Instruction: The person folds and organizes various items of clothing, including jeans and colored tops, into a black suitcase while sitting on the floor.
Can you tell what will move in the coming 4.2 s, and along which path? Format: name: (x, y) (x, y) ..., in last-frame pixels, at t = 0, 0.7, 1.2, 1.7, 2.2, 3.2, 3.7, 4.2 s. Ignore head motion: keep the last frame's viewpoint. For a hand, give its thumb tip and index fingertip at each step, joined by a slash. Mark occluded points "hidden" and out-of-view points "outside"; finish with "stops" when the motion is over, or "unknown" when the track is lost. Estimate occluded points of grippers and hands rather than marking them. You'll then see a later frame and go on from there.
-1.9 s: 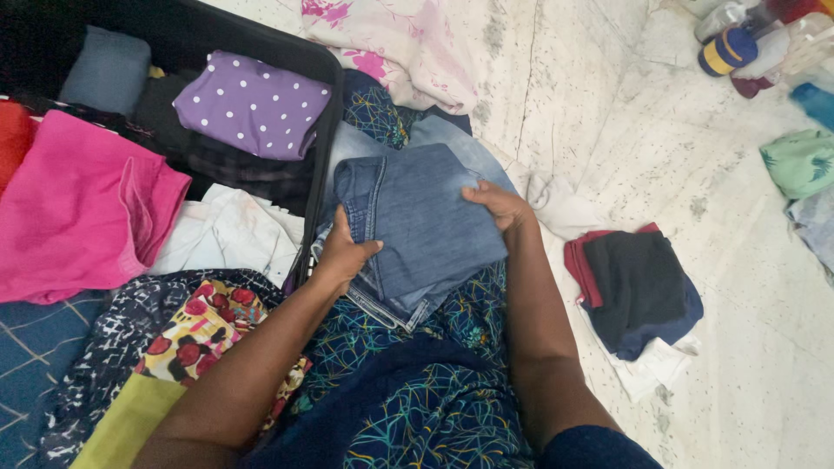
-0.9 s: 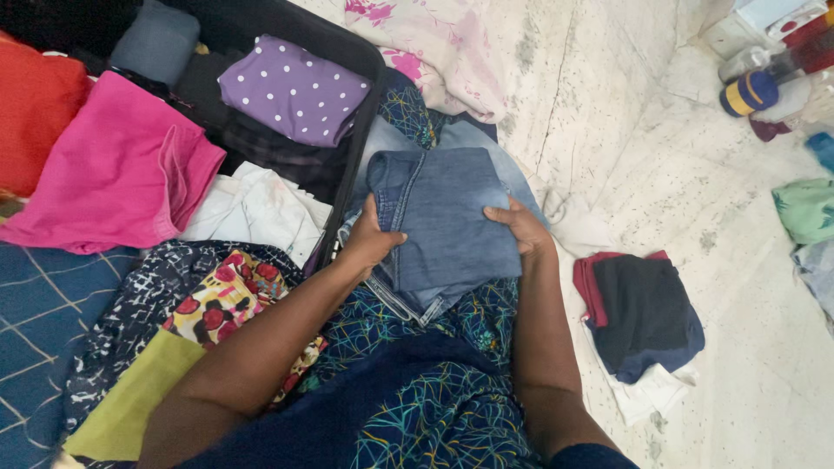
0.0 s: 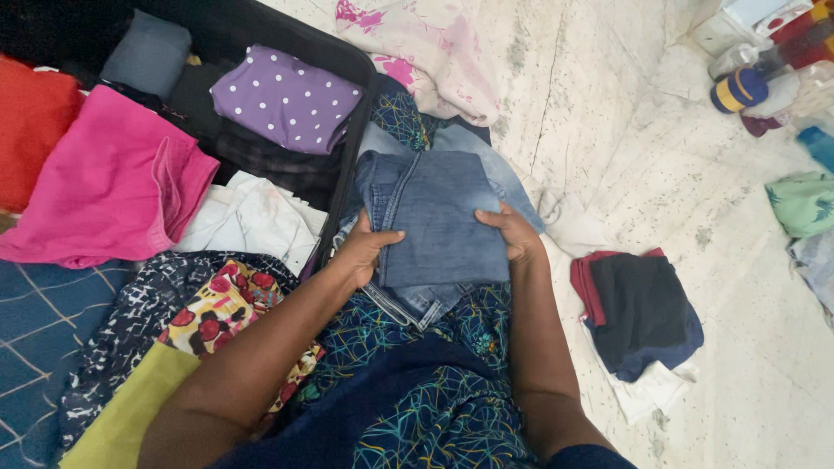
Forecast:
folded dark blue jeans: (433, 219) (437, 218) (378, 148) outside outside outside outside outside
left hand: (403, 236)/(387, 201) (400, 232)/(393, 207) (350, 166)/(335, 111) outside (187, 73)/(156, 74) (204, 28)/(121, 11) (248, 36)/outside (221, 33)/outside
right hand: (476, 212)/(471, 198) (480, 221)/(473, 198) (490, 202)/(462, 188) (489, 193)/(461, 182) (499, 186)/(468, 180) (497, 185)/(467, 180) (508, 185)/(476, 184) (507, 181)/(477, 181)

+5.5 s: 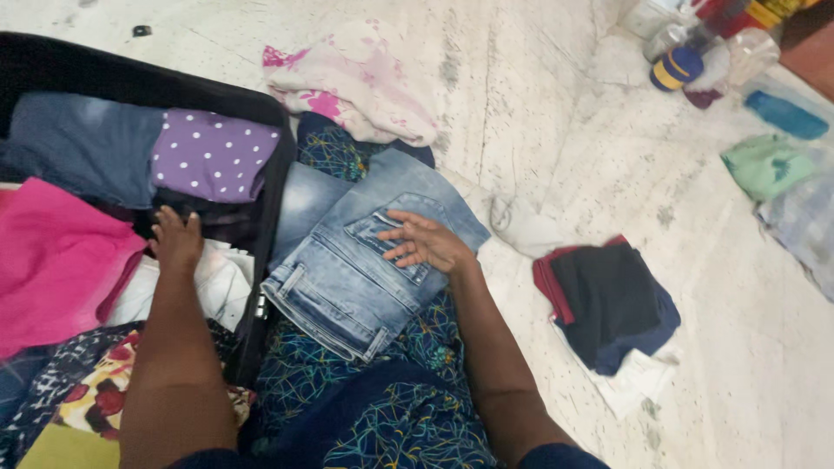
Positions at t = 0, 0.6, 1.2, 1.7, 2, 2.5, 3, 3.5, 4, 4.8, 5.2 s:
light faded jeans with white pocket trim: (371, 254) (371, 254) (371, 254) (378, 249) (384, 252) (389, 249) (389, 252) (390, 249) (403, 240) (406, 238) (409, 233)
left hand: (196, 214)/(161, 205) (217, 234)/(222, 251) (231, 231)/(217, 225) (232, 217)/(221, 210) (278, 211)/(269, 192) (355, 270)/(338, 215) (348, 275)/(311, 234) (346, 242)/(333, 225) (356, 233)/(346, 211) (332, 236)/(327, 204) (341, 227)/(333, 203)
right hand: (403, 222)/(388, 212) (411, 230)/(403, 216) (491, 245)/(486, 241) (440, 255)/(448, 248) (422, 268)/(473, 235) (394, 282)/(415, 245) (394, 283)/(414, 246) (373, 303)/(387, 256) (344, 336)/(388, 255) (438, 248)/(436, 232) (454, 236)/(452, 218)

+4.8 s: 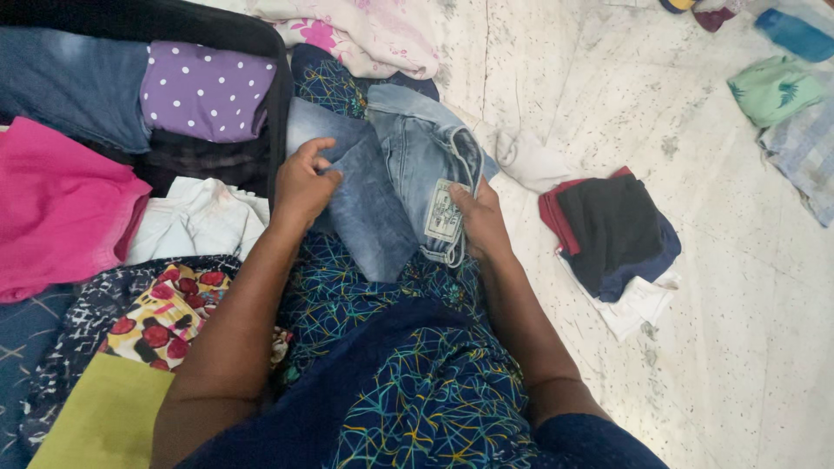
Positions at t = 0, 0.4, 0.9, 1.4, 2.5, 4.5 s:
light faded jeans with white pocket trim: (420, 176) (426, 168) (453, 136) (389, 194) (391, 196) hidden
left hand: (341, 177)/(333, 143) (349, 167)/(340, 141) (356, 171)/(350, 151) (302, 144)/(298, 131) (320, 155)/(315, 140) (292, 148)/(288, 138)
right hand: (451, 188)/(448, 172) (470, 173)/(466, 155) (531, 111)/(520, 85) (350, 248)/(321, 212) (446, 134)/(462, 120) unknown

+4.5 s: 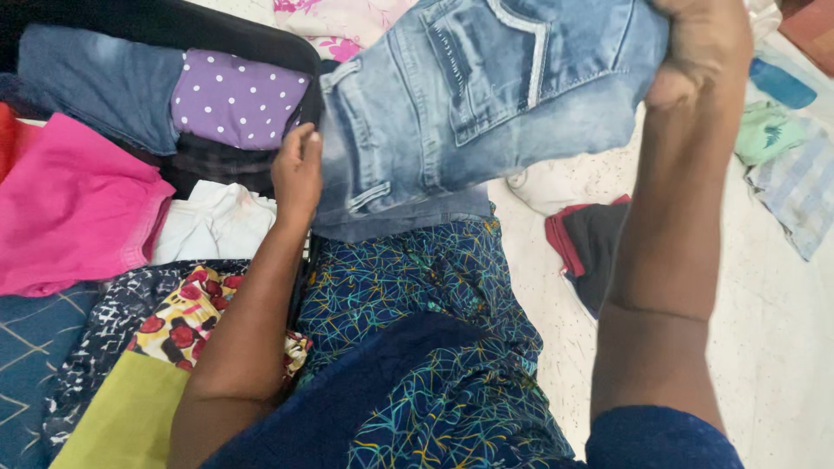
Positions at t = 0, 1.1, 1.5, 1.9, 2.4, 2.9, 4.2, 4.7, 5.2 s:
light faded jeans with white pocket trim: hidden (406, 171) (382, 167) (374, 166) (364, 159) (367, 159) (366, 183) (357, 177) (354, 179)
left hand: (321, 140)/(317, 130) (380, 174)/(381, 164) (334, 141)/(348, 142) (332, 150)/(312, 128) (322, 161)/(320, 135) (373, 137)/(353, 88) (394, 110)/(379, 118) (391, 96)/(376, 114) (380, 101)/(368, 107)

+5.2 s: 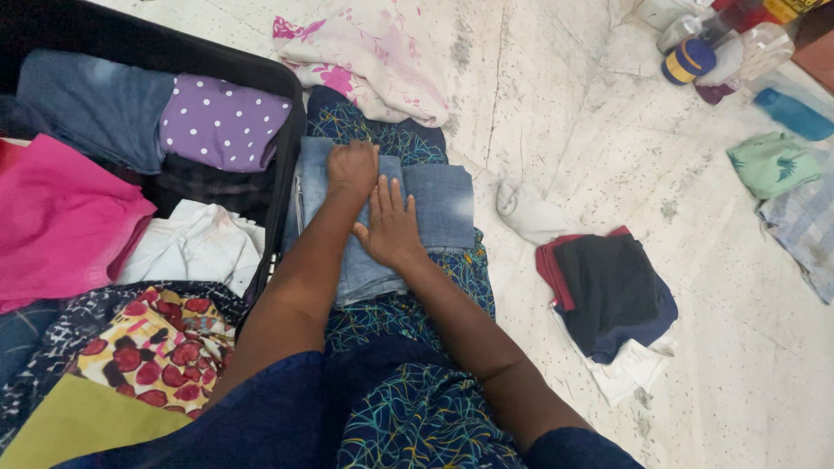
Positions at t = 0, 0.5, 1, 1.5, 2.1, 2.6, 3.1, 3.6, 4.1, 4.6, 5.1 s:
light faded jeans with white pocket trim: (349, 221) (349, 220) (348, 220) (350, 216) (350, 210) (353, 214) (353, 214) (438, 120) (400, 198) (399, 201) (404, 206)
left hand: (377, 147)/(365, 152) (375, 161)/(363, 164) (373, 178)/(358, 152) (373, 184)/(357, 155) (368, 197)/(353, 168) (337, 216)/(298, 187) (329, 215)/(296, 190) (323, 219)/(311, 202) (325, 221)/(301, 197) (392, 187)/(381, 164) (410, 186)/(407, 160)
right hand: (353, 225)/(376, 185) (353, 229)/(377, 188) (351, 233)/(374, 188) (353, 235)/(378, 190) (355, 247)/(382, 199) (396, 217)/(406, 216) (375, 236)/(383, 213) (461, 162)/(475, 117) (434, 235)/(423, 220) (420, 213)/(428, 183) (403, 179)/(421, 156)

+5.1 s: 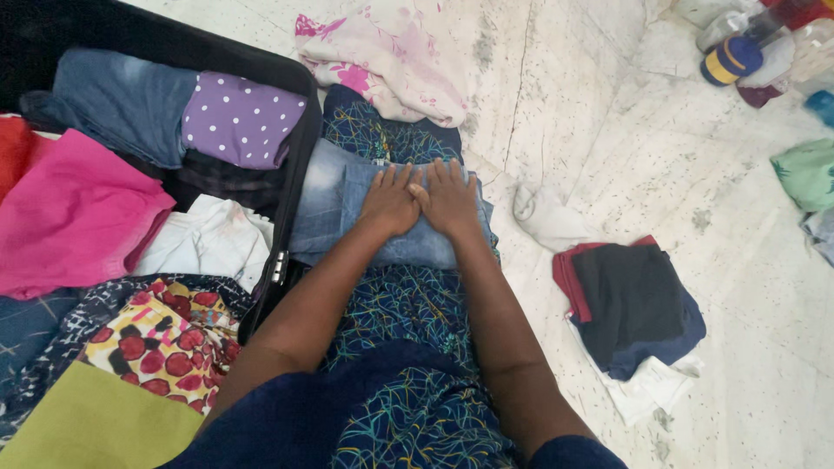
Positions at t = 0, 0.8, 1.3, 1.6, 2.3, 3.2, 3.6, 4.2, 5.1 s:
left hand: (419, 195)/(417, 168) (410, 201)/(402, 173) (375, 202)/(339, 165) (389, 179)/(371, 134) (395, 175)/(374, 137) (424, 166)/(418, 152) (419, 158)/(404, 166) (417, 161)/(404, 165) (412, 188)/(404, 162)
right hand: (412, 188)/(431, 165) (425, 187)/(450, 161) (442, 199)/(471, 180) (464, 200)/(491, 176) (464, 195)/(488, 165) (425, 165)/(442, 153) (428, 161)/(448, 152) (431, 162)/(448, 153) (423, 186)/(441, 156)

